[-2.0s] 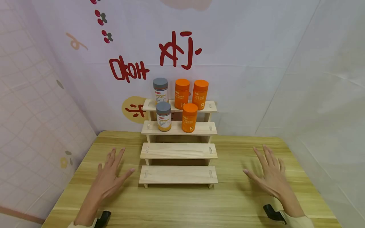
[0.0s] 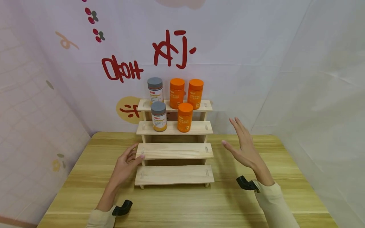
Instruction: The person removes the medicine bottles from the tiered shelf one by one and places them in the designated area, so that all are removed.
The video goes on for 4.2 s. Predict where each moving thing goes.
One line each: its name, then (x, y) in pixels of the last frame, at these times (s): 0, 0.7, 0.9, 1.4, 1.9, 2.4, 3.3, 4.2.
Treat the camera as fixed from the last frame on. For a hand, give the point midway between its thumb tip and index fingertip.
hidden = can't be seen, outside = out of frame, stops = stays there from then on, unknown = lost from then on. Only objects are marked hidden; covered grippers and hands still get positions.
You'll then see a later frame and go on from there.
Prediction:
orange medicine bottle: (195, 94) (195, 94) (195, 94) (195, 94) (195, 94) (195, 94) (196, 94) (210, 99)
right hand: (228, 131) (224, 119) (223, 114) (216, 105) (209, 97) (199, 91) (195, 92) (209, 97)

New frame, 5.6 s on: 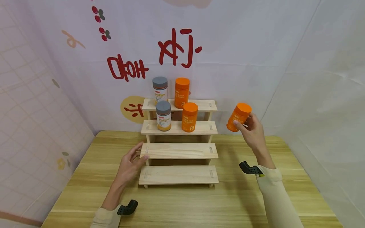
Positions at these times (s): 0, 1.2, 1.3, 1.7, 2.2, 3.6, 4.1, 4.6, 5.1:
orange medicine bottle: (239, 117) (237, 135) (238, 137) (238, 140) (236, 143) stops
right hand: (239, 116) (237, 135) (238, 135) (238, 139) (237, 142) (241, 136) (241, 133) (238, 127) (231, 122)

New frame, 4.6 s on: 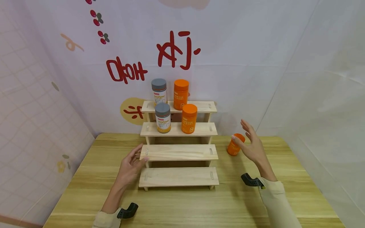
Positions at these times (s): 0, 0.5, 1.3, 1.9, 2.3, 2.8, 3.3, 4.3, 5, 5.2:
orange medicine bottle: (181, 94) (181, 94) (181, 94) (181, 94) (181, 94) (181, 94) (181, 94) (182, 94) (192, 92) (195, 93)
right hand: (238, 128) (231, 123) (217, 110) (206, 103) (199, 97) (189, 92) (181, 88) (182, 89) (191, 88) (194, 89)

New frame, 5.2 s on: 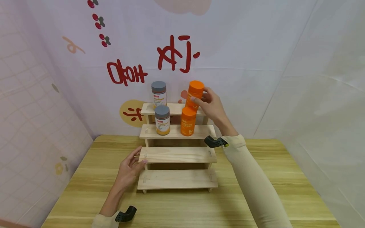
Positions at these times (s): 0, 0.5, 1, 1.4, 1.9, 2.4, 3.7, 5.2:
orange medicine bottle: (194, 96) (203, 99) (210, 102) (216, 105) (222, 110) (231, 113) (248, 124) (256, 141)
right hand: (194, 91) (203, 94) (211, 98) (217, 101) (224, 106) (232, 110) (251, 121) (260, 137)

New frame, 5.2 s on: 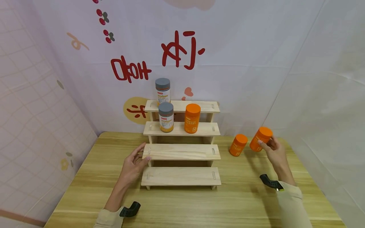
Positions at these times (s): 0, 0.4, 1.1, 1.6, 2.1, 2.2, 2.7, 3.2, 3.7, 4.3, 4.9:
orange medicine bottle: (261, 139) (259, 143) (255, 147) stops
right hand: (265, 136) (263, 140) (258, 144) (256, 146) (257, 145) (258, 144) (261, 139) (260, 136) (257, 133) (246, 129) (234, 125)

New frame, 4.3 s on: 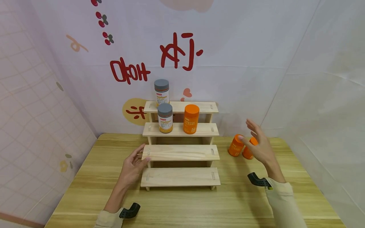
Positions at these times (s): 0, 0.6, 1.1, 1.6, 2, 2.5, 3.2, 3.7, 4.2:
right hand: (244, 129) (233, 125) (221, 121) (215, 114) (210, 110) (201, 101) (187, 92) (177, 86) (167, 84)

